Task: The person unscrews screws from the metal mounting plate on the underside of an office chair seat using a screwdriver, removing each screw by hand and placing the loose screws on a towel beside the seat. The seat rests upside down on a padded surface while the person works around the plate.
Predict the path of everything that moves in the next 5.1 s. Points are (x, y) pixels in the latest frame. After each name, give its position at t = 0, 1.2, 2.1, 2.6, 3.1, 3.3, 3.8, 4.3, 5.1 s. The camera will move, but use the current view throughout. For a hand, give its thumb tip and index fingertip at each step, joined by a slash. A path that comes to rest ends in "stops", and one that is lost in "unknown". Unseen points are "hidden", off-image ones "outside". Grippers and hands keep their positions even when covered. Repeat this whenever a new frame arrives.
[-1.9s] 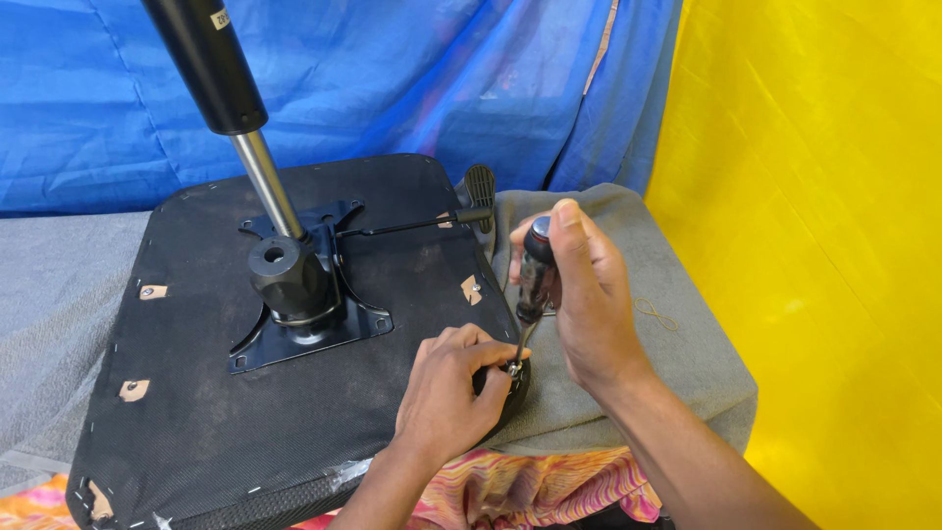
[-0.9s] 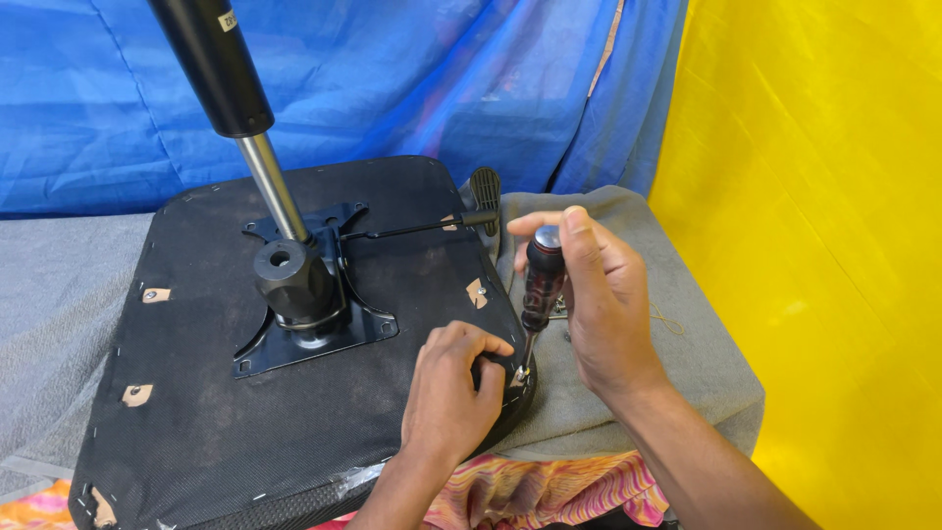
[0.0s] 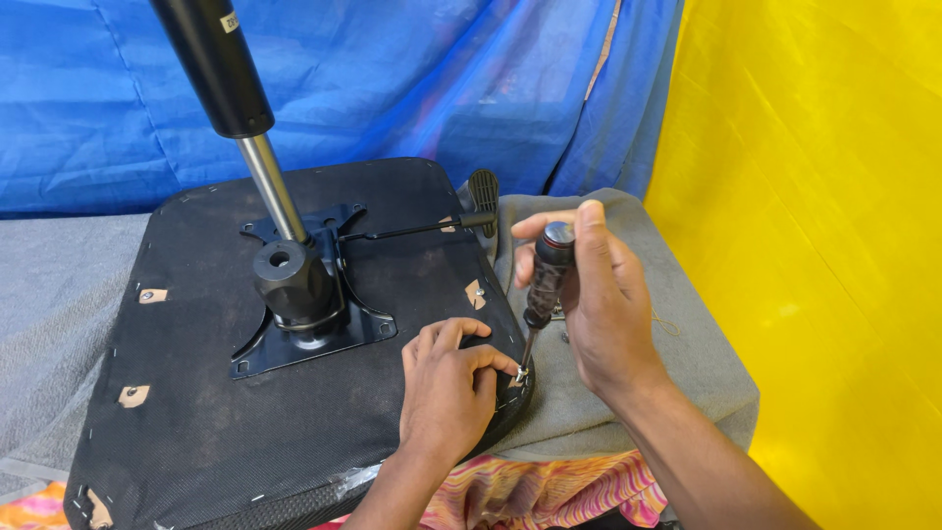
left hand: (486, 369)/(510, 370) (486, 372)/(508, 370) (489, 377)/(515, 366) (490, 376)/(513, 366) (492, 374)/(511, 366) (501, 376)/(512, 367) (520, 384)/(519, 365) stops
right hand: (598, 212)/(525, 237) (572, 219)/(523, 245) (593, 217)/(519, 247) (586, 231)/(554, 258) (606, 208)/(532, 251) (587, 225)/(552, 247) (594, 207)/(526, 244) (580, 219)/(540, 244) (590, 216)/(521, 242)

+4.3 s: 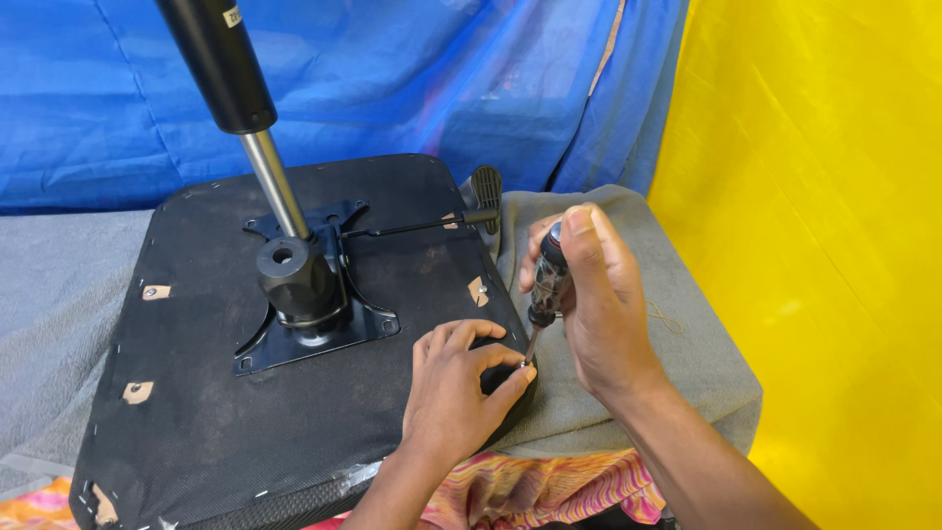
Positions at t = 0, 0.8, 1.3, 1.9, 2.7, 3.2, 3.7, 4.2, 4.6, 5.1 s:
black-handled screwdriver: (545, 297) (544, 292) (544, 299) (546, 301) (544, 293) (566, 294) (560, 303) (581, 308) (582, 310) (559, 305)
silver screw: (525, 367) (526, 369) (524, 370) (526, 369) (530, 365) (536, 366) (546, 370) (549, 372) (551, 368) (542, 369)
left hand: (528, 376)/(518, 365) (525, 378)/(518, 361) (525, 381)/(522, 357) (528, 377)/(520, 360) (535, 375)/(529, 360) (546, 373)/(515, 374) (532, 382)/(542, 364) (545, 372)/(534, 362) (546, 376)/(518, 367) (538, 377)/(535, 362)
right hand: (583, 216)/(543, 241) (594, 212)/(524, 238) (586, 219)/(547, 240) (574, 217)/(544, 241) (570, 224)/(547, 245) (613, 212)/(549, 253) (588, 229)/(527, 259) (620, 229)/(568, 253) (631, 222)/(550, 270) (598, 234)/(535, 272)

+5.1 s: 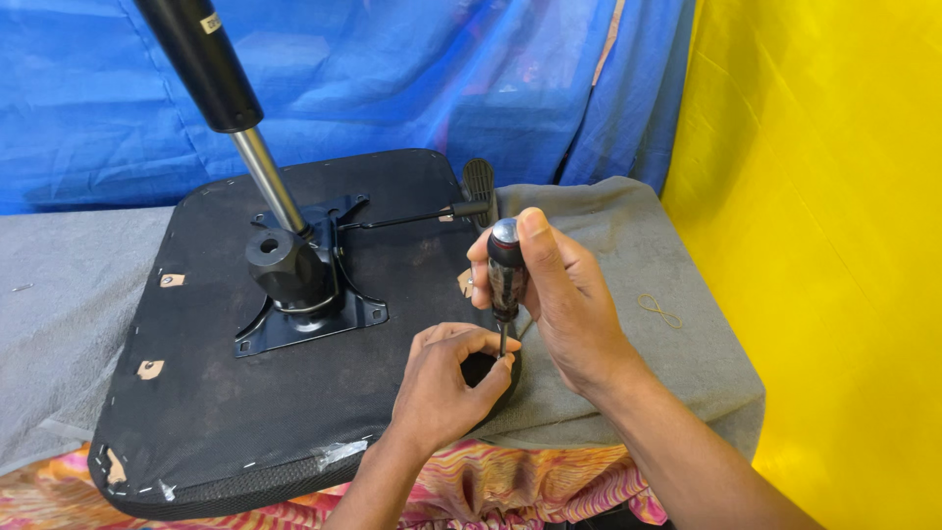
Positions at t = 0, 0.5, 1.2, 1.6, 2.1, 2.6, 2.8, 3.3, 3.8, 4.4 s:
silver screw: (502, 356) (508, 356) (504, 363) (505, 364) (507, 361) (509, 360) (511, 361) (513, 362) (515, 363) (518, 370)
left hand: (509, 365)/(509, 351) (510, 364)/(503, 349) (519, 374)/(495, 352) (502, 372)/(509, 334) (508, 370)/(502, 343) (509, 366)/(499, 346) (511, 367)/(503, 352) (520, 372)/(506, 355) (509, 375)/(509, 361) (531, 371)/(502, 374)
right hand: (539, 221)/(486, 260) (540, 218)/(515, 244) (509, 224)/(490, 248) (551, 215)/(481, 255) (552, 207)/(480, 269) (511, 227)/(466, 254) (539, 213)/(475, 252) (544, 213)/(468, 269) (562, 208)/(489, 287) (554, 233)/(500, 258)

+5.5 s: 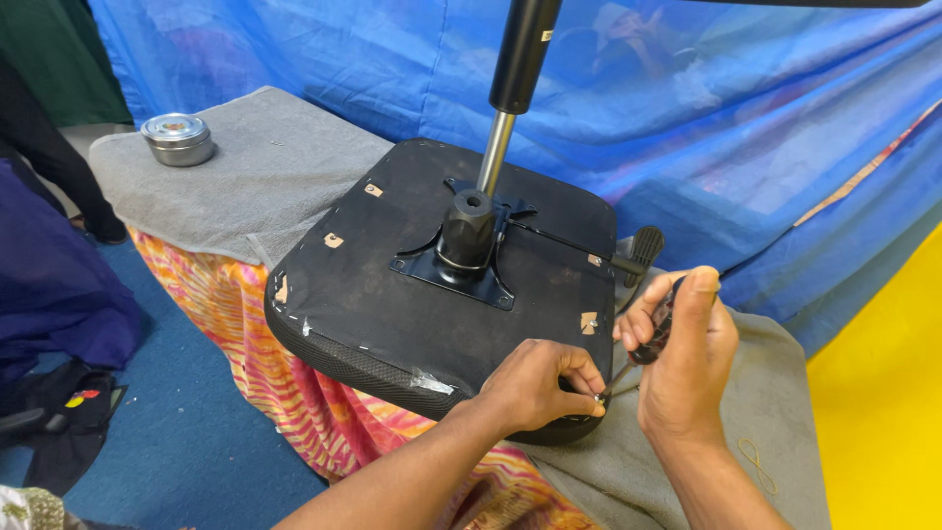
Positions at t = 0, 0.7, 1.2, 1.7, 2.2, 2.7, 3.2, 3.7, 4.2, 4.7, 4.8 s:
black-handled screwdriver: (652, 339) (677, 348) (661, 382) (635, 386) (647, 388) (681, 412) (711, 412) (624, 386) (635, 410) stops
silver screw: (601, 397) (605, 395) (591, 349) (585, 376) (592, 385) (631, 403) (685, 402) stops
left hand: (599, 411)/(593, 392) (602, 402)/(596, 395) (599, 358)/(605, 343) (595, 400)/(581, 385) (601, 395)/(589, 357) (565, 357)/(569, 329) (551, 355)/(556, 340) (552, 353)/(556, 344) (424, 268)/(423, 263) (284, 263)/(244, 310) (285, 255)/(251, 303)
right hand: (713, 276)/(655, 301) (755, 290)/(704, 304) (637, 312)/(641, 347) (589, 369)/(598, 382) (599, 380)/(609, 398) (638, 395)/(644, 416) (679, 399)/(694, 425) (587, 368)/(596, 400) (593, 345)/(612, 379) (581, 333)/(610, 385) (583, 332)/(611, 382)

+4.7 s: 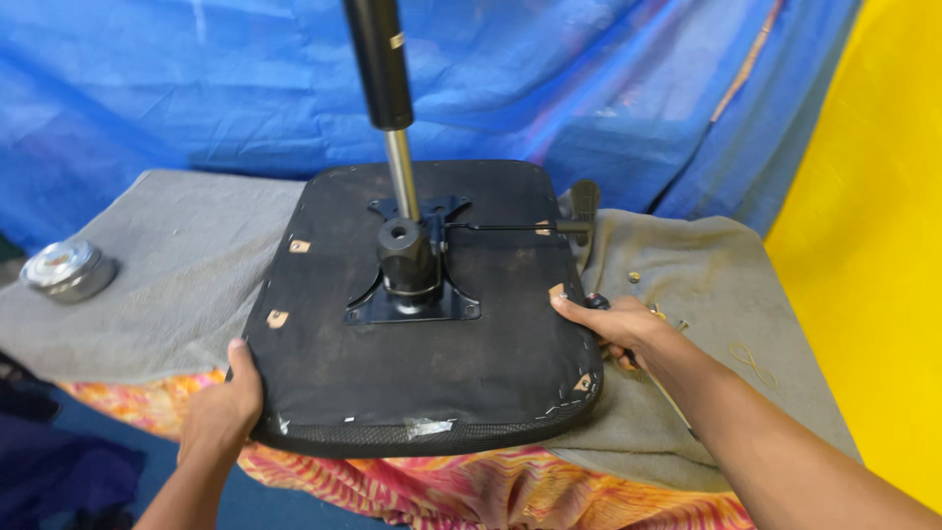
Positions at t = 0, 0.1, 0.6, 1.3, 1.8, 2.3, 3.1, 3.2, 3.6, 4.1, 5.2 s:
black-handled screwdriver: (633, 356) (634, 353) (633, 346) (636, 365) (630, 410) (622, 279) (579, 268) (577, 268) (583, 271) (568, 273) (551, 262)
silver screw: (562, 296) (562, 296) (562, 296) (562, 296) (562, 296) (562, 296) (562, 320) (560, 319) (559, 322) (556, 309) (552, 293)
left hand: (238, 341)/(218, 400) (236, 333)/(223, 390) (222, 317)/(225, 368) (214, 324)/(221, 366) (230, 287)/(225, 326) (494, 307)/(488, 319) (556, 318)/(560, 313) (557, 319)/(559, 314) (559, 324)/(556, 316) (557, 327)/(558, 310) (557, 328)/(546, 316)
right hand: (556, 302)/(600, 341) (558, 301)/(600, 338) (561, 296)/(600, 326) (566, 308)/(590, 336) (565, 346)/(592, 383) (608, 198)/(615, 248) (609, 186)/(574, 234) (604, 190)/(579, 223) (628, 199)/(578, 228) (599, 195)/(571, 245) (560, 210)/(531, 236)

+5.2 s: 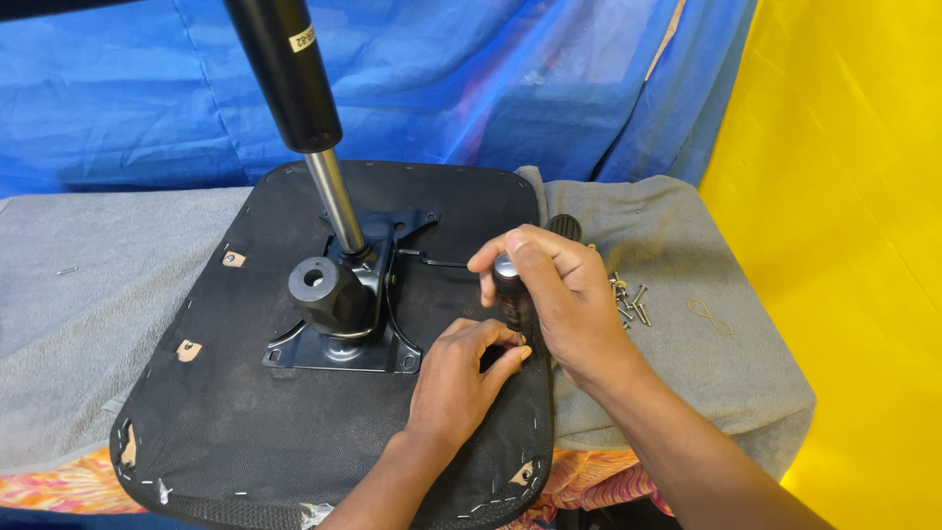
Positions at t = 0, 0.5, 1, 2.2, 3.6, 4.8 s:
black-handled screwdriver: (512, 303) (524, 299) (534, 294) (530, 304) stops
right hand: (514, 241)/(484, 273) (525, 246)/(526, 260) (555, 231)/(510, 252) (542, 234)/(509, 271) (550, 251)/(517, 249) (548, 239)/(519, 253)

